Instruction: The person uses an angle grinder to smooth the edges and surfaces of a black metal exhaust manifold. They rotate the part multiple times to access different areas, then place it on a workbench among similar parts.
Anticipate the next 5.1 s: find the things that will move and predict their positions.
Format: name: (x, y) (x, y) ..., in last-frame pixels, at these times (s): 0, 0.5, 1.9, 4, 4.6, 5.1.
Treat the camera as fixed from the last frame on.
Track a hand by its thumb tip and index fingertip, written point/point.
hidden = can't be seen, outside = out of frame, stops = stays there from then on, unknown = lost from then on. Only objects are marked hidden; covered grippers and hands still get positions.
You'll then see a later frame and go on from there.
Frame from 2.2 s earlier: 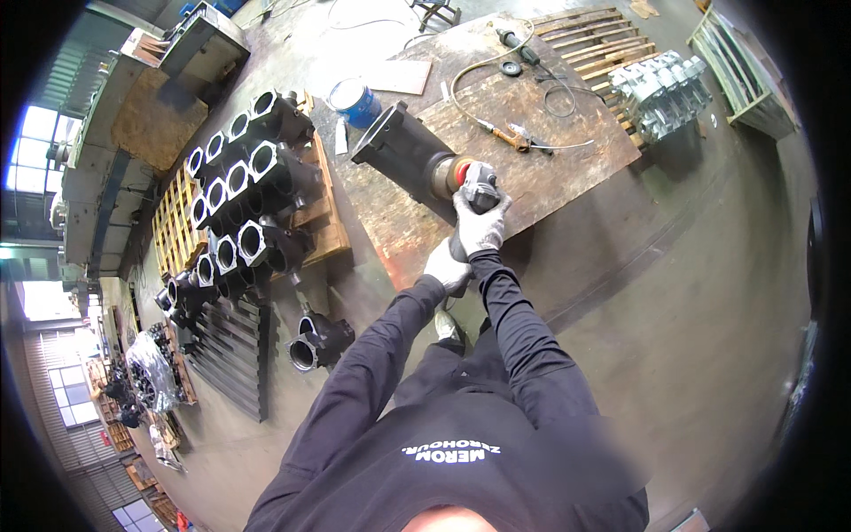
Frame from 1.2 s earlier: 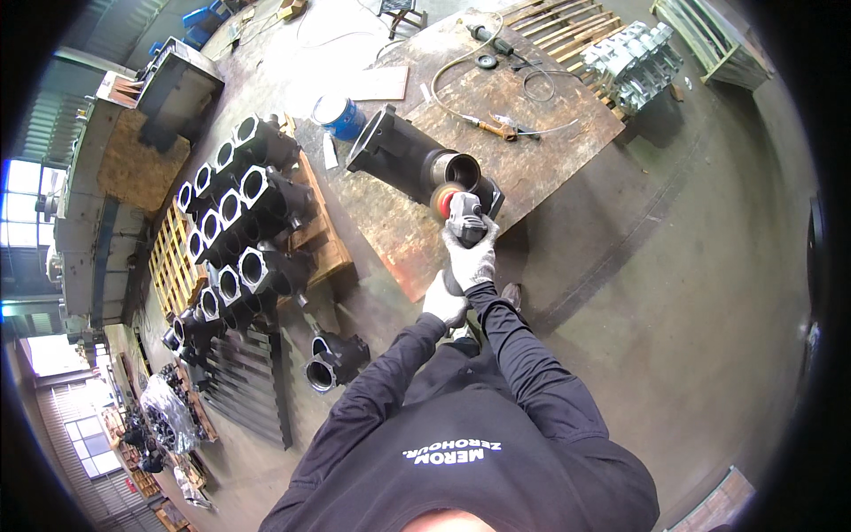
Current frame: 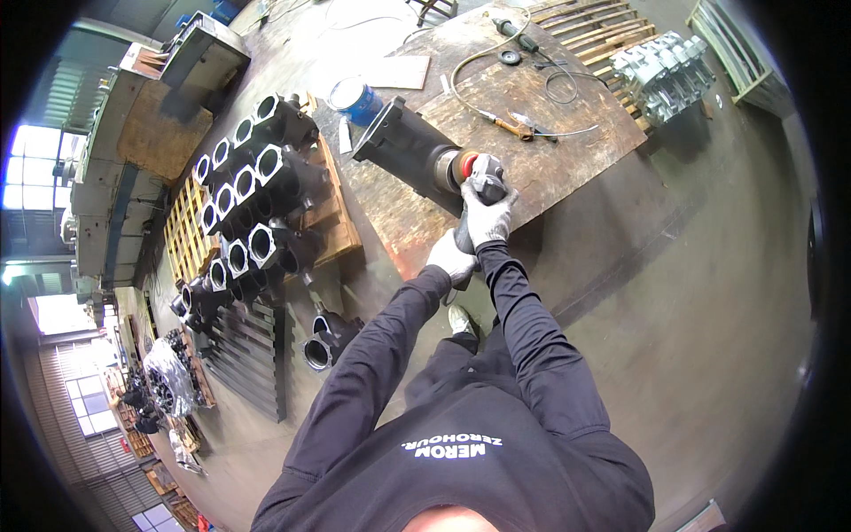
angle grinder with red wire brush: (483, 192) (482, 218) (491, 213) (465, 159) (473, 173) (466, 171)
left hand: (479, 259)/(463, 239) (489, 284)/(475, 269) (482, 290)/(479, 269) (488, 206)/(499, 211) (489, 252)/(504, 250) (493, 244)/(508, 245)
right hand: (465, 187)/(506, 183) (460, 222)/(498, 206) (461, 215)/(511, 204) (444, 171)/(480, 136) (441, 183)/(473, 149) (436, 183)/(462, 149)

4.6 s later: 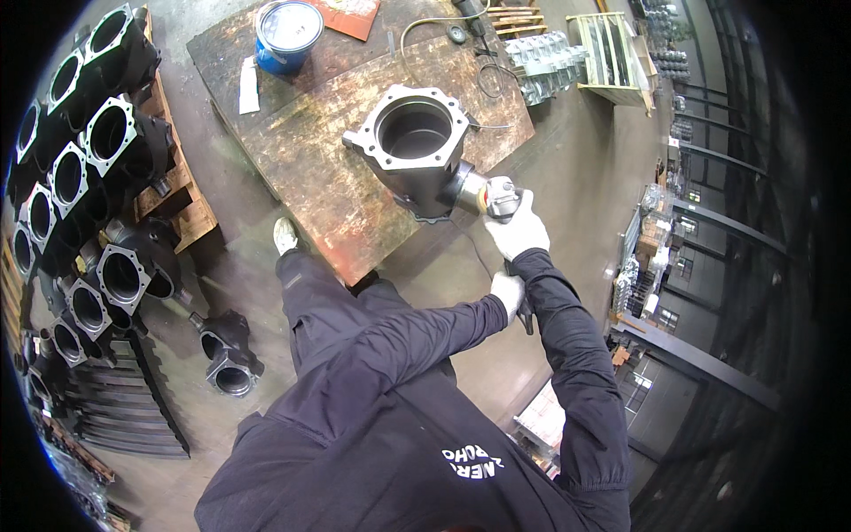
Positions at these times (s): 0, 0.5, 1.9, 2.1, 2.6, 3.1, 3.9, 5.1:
angle grinder with red wire brush: (503, 206) (491, 199) (500, 213) (485, 206) (485, 203) (481, 211) (528, 198) (528, 143)
left hand: (514, 272)/(522, 270) (512, 265)/(521, 264) (517, 277)/(515, 268) (506, 265)/(510, 252) (503, 246)/(520, 239) (501, 249)/(515, 241) (546, 243)/(548, 232) (561, 175)/(556, 167)
right hand: (488, 218)/(521, 194) (476, 214)/(507, 187) (485, 227)/(518, 207) (474, 227)/(505, 198) (477, 231)/(505, 198) (472, 239)/(497, 206) (511, 213)/(544, 182) (522, 166)/(533, 123)

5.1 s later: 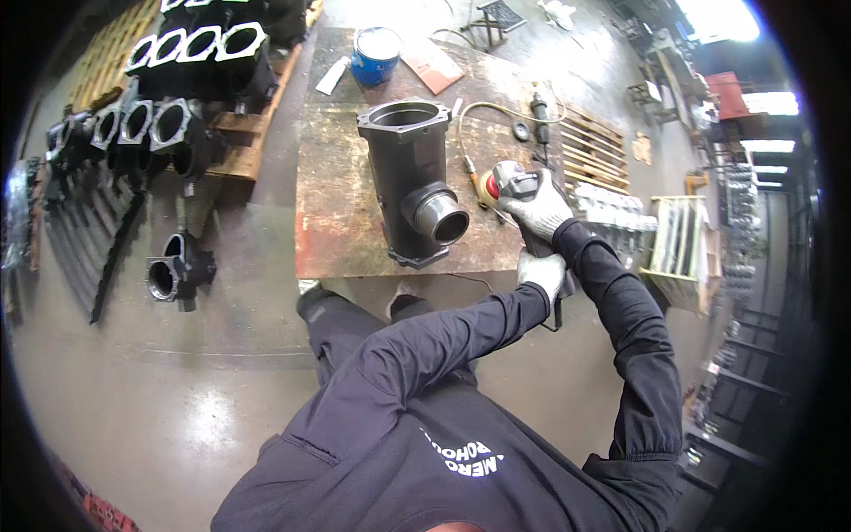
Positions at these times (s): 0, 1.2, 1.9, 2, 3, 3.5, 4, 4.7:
angle grinder with red wire brush: (521, 194) (548, 328) (520, 351) (515, 354) (435, 329) (365, 265) (367, 253) (362, 250)
black metal exhaust manifold: (410, 180) (417, 184) (481, 191) (479, 190) (421, 175) stops
left hand: (553, 251)/(552, 245) (447, 153)/(414, 137) (473, 189)/(484, 184) (471, 187)/(481, 182) (418, 207)/(438, 176) (329, 327)/(324, 294) (323, 314)/(323, 289) (324, 303)/(332, 288)
right hand: (502, 205)/(533, 175) (554, 311)/(563, 322) (535, 335)/(538, 350) (529, 339)/(532, 356) (433, 317)/(454, 322) (354, 258)/(387, 267) (350, 248)/(385, 261) (344, 249)/(386, 261)

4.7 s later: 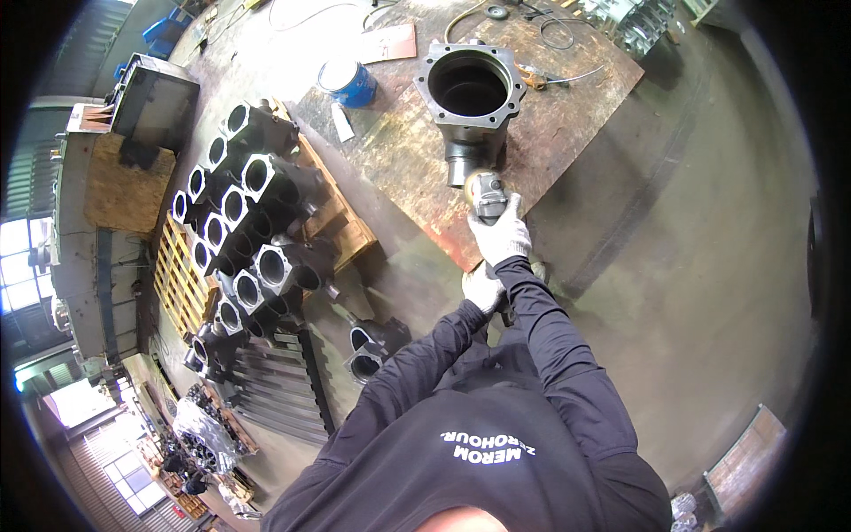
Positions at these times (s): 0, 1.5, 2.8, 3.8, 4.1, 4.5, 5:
left hand: (501, 274)/(497, 257) (512, 272)/(494, 262) (496, 278)/(481, 258) stops
right hand: (472, 218)/(512, 196) (494, 207)/(516, 199) (485, 211)/(514, 201) (491, 204)/(508, 199) stops

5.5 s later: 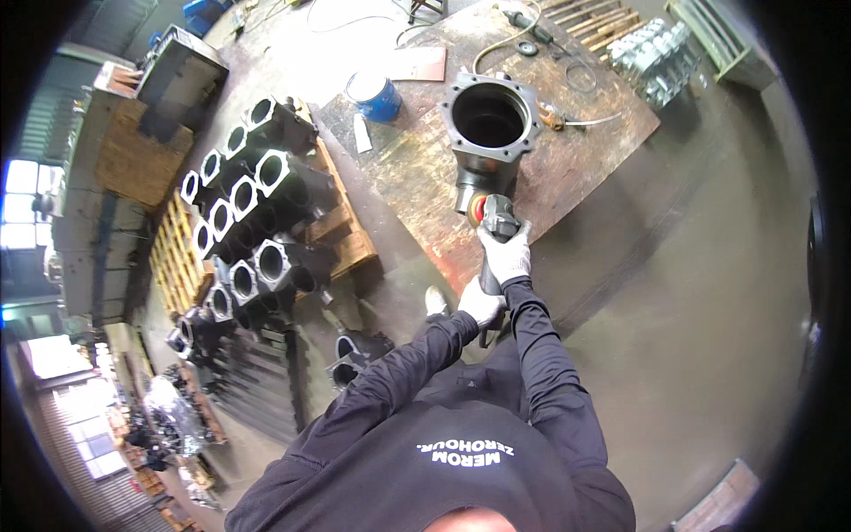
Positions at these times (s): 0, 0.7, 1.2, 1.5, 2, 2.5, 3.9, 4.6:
angle grinder with red wire brush: (499, 226) (460, 214) (459, 222) (450, 226) (481, 210) (457, 199) (455, 209) (453, 216)
left hand: (506, 299)/(491, 282) (479, 277)/(482, 261) (461, 292)/(463, 269) (456, 293)/(460, 273) (520, 276)/(522, 264) (498, 242)/(506, 233) (496, 228)/(510, 226) (497, 229)/(508, 223)
right hand: (480, 233)/(523, 221) (439, 222)/(476, 198) (431, 229)/(477, 209) (422, 229)/(461, 212) (461, 227)/(487, 194) (448, 218)/(463, 174) (449, 227)/(459, 188) (446, 234)/(456, 195)

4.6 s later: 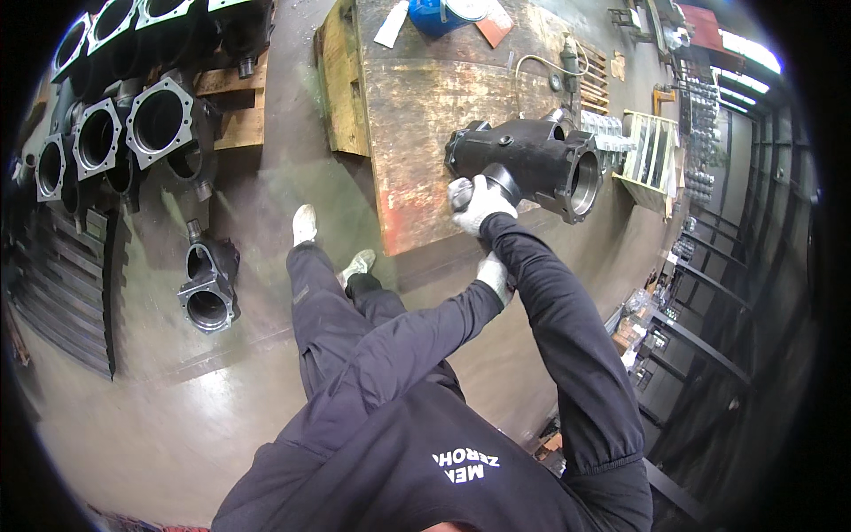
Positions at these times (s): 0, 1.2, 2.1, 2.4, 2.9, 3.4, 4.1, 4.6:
angle grinder with red wire brush: (463, 198) (487, 210) (492, 238) (478, 233) (474, 232) (494, 267) (579, 256) (600, 216)
left hand: (502, 239)/(512, 241) (476, 277)/(480, 267) (470, 293)/(459, 273) (449, 291)/(431, 264) (447, 287)/(430, 263) (475, 314)/(462, 290) (559, 297)/(549, 268) (586, 254)/(572, 236)
right hand: (458, 216)/(479, 184) (476, 223)/(509, 211) (492, 241)/(507, 241) (485, 237)/(489, 233) (480, 233)/(474, 225) (485, 264)/(491, 262) (569, 259)/(581, 255) (600, 239)/(626, 210)

